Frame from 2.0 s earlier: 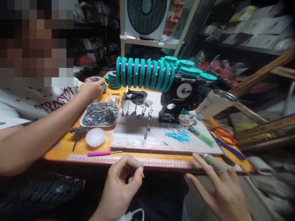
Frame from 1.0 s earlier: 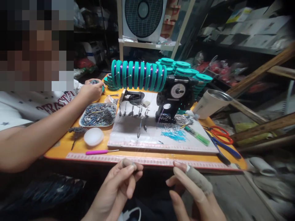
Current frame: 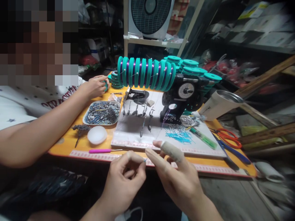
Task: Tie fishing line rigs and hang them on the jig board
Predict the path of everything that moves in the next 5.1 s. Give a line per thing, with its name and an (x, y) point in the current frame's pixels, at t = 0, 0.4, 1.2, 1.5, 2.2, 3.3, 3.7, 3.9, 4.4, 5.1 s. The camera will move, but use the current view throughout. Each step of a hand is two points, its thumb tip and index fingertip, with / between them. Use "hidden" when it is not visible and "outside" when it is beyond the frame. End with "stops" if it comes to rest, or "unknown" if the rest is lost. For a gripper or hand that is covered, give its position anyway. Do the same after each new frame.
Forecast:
purple fishing line rig with swivel: (146, 160) (142, 157) (146, 156) (148, 162) (151, 168) (160, 174) (171, 178) (174, 180) (166, 176) (157, 169)
left hand: (145, 163)/(142, 169) (139, 161)/(140, 163) (139, 164)/(144, 163) (147, 163)/(142, 169) (146, 172)/(152, 170) (163, 175)/(156, 181) (171, 181)/(167, 180) (176, 182)/(168, 189) (155, 181)/(164, 180) (152, 175)/(155, 180)
right hand: (162, 161)/(149, 153) (157, 154)/(147, 150) (147, 143)/(142, 145) (160, 159)/(154, 158) (159, 178)/(153, 183) (160, 180)/(158, 185) (195, 195)/(180, 185) (198, 205)/(182, 195) (179, 198)/(167, 196) (162, 160)/(154, 158)

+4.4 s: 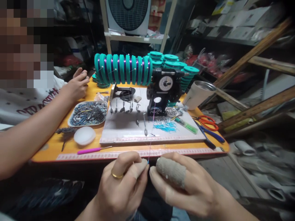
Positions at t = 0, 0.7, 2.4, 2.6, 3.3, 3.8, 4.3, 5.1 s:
purple fishing line rig with swivel: (148, 161) (141, 157) (144, 164) (145, 163) (142, 165) (143, 157) (140, 164) (141, 164)
left hand: (141, 168)/(147, 165) (138, 164)/(141, 167) (143, 163)/(138, 170) (140, 163)/(140, 169) (141, 163)/(135, 172) (139, 167)/(144, 166) (139, 162)/(134, 171) (140, 163)/(136, 172)
right hand: (159, 177)/(149, 177) (145, 148)/(137, 147) (144, 170)/(149, 166) (146, 168)/(145, 163) (143, 170)/(147, 172) (141, 145)/(137, 150) (141, 174)/(142, 165) (145, 171)/(145, 173)

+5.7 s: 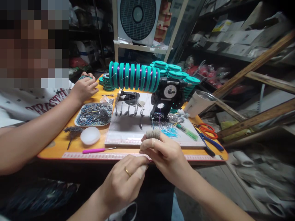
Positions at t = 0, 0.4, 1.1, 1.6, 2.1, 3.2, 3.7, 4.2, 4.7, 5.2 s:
purple fishing line rig with swivel: (149, 160) (147, 168) (148, 165) (145, 166) (147, 165) (143, 156) (142, 160) (143, 161) (142, 161) (146, 160)
left hand: (142, 170)/(151, 170) (145, 165)/(141, 173) (142, 169)/(145, 172) (141, 168)/(140, 174) (139, 171)/(146, 171) (139, 153)/(137, 154) (143, 151)/(147, 153) (138, 159)/(142, 159) (124, 158)/(125, 156) (142, 159)/(144, 161)
right hand: (147, 149)/(144, 152) (146, 175)/(149, 171) (155, 153)/(150, 151) (149, 172)/(144, 174) (149, 157)/(142, 161) unknown

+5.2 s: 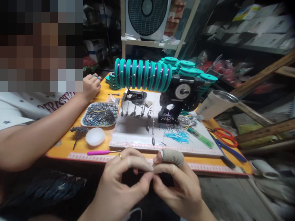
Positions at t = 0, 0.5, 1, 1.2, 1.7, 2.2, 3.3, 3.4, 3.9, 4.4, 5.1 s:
purple fishing line rig with swivel: (153, 171) (151, 168) (151, 170) (150, 169) (149, 167) (149, 165) (150, 164) (150, 163) (145, 165) (145, 172) (146, 179)
left hand: (149, 169)/(151, 172) (156, 159)/(148, 163) (156, 157)/(149, 162) (150, 158)/(145, 162) (146, 167)/(148, 170) (146, 167)/(148, 169) (147, 169)/(151, 163) (146, 168)/(151, 165) (130, 176)/(139, 168) (141, 176)/(150, 175) (140, 175)/(144, 176)
right hand: (157, 171)/(153, 171) (159, 171)/(155, 172) (158, 170)/(155, 172) (158, 169)/(156, 171) (154, 168)/(153, 168) (154, 167)/(153, 166) (148, 166)/(147, 159) (149, 165)/(148, 160) (151, 167)/(148, 165) (154, 171)/(152, 172) (156, 175)/(152, 179)

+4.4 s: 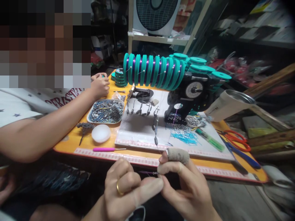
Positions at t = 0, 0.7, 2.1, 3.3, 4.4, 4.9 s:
pink-handled hook tool: (106, 149) (106, 149) hidden (126, 187) hidden (126, 173)
purple fishing line rig with swivel: (153, 173) (154, 180) (148, 167) (135, 181) (127, 168) (128, 169)
left hand: (148, 177)/(158, 177) (148, 176)/(152, 178) (133, 183)/(141, 175) (137, 187)/(133, 170) unknown
right hand: (161, 172)/(160, 173) (164, 177)/(160, 182) (155, 166)/(152, 170) (142, 186)/(138, 185) (190, 152)/(167, 155) (232, 161)/(238, 147)

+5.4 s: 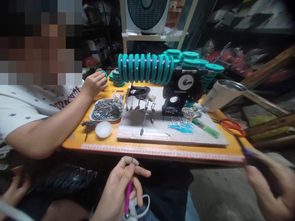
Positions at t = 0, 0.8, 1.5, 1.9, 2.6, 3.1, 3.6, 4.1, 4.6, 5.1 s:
pink-handled hook tool: (128, 192) (116, 192) (113, 193) (111, 193) (115, 193) (117, 190) (120, 194) (124, 200) (128, 206) hidden
blue-handled pliers: (258, 166) (156, 182) (171, 206) (149, 196) (148, 203) (144, 174) (151, 172) (154, 171) (151, 192) (148, 203)
purple fishing line rig with swivel: (135, 160) (132, 170) (129, 176) (127, 175) (130, 177) (135, 175) (137, 171) (138, 171) (134, 168) (136, 169)
left hand: (137, 162)/(135, 167) (131, 171)/(126, 176) (127, 183)/(126, 181) (127, 178)/(125, 184) (130, 178)/(129, 187) (133, 182)/(133, 185) (135, 171)/(136, 175) (135, 168)/(133, 178) (132, 165)/(128, 177) (133, 168)/(129, 181)
right hand: (232, 169)/(230, 151) (158, 193)/(154, 173) (158, 209)/(154, 199) (144, 194)/(136, 181) (139, 194)/(137, 187) (141, 176)/(137, 166) (144, 173)/(142, 164) (145, 173)/(145, 162) (144, 185)/(143, 175) (142, 192)/(143, 184)

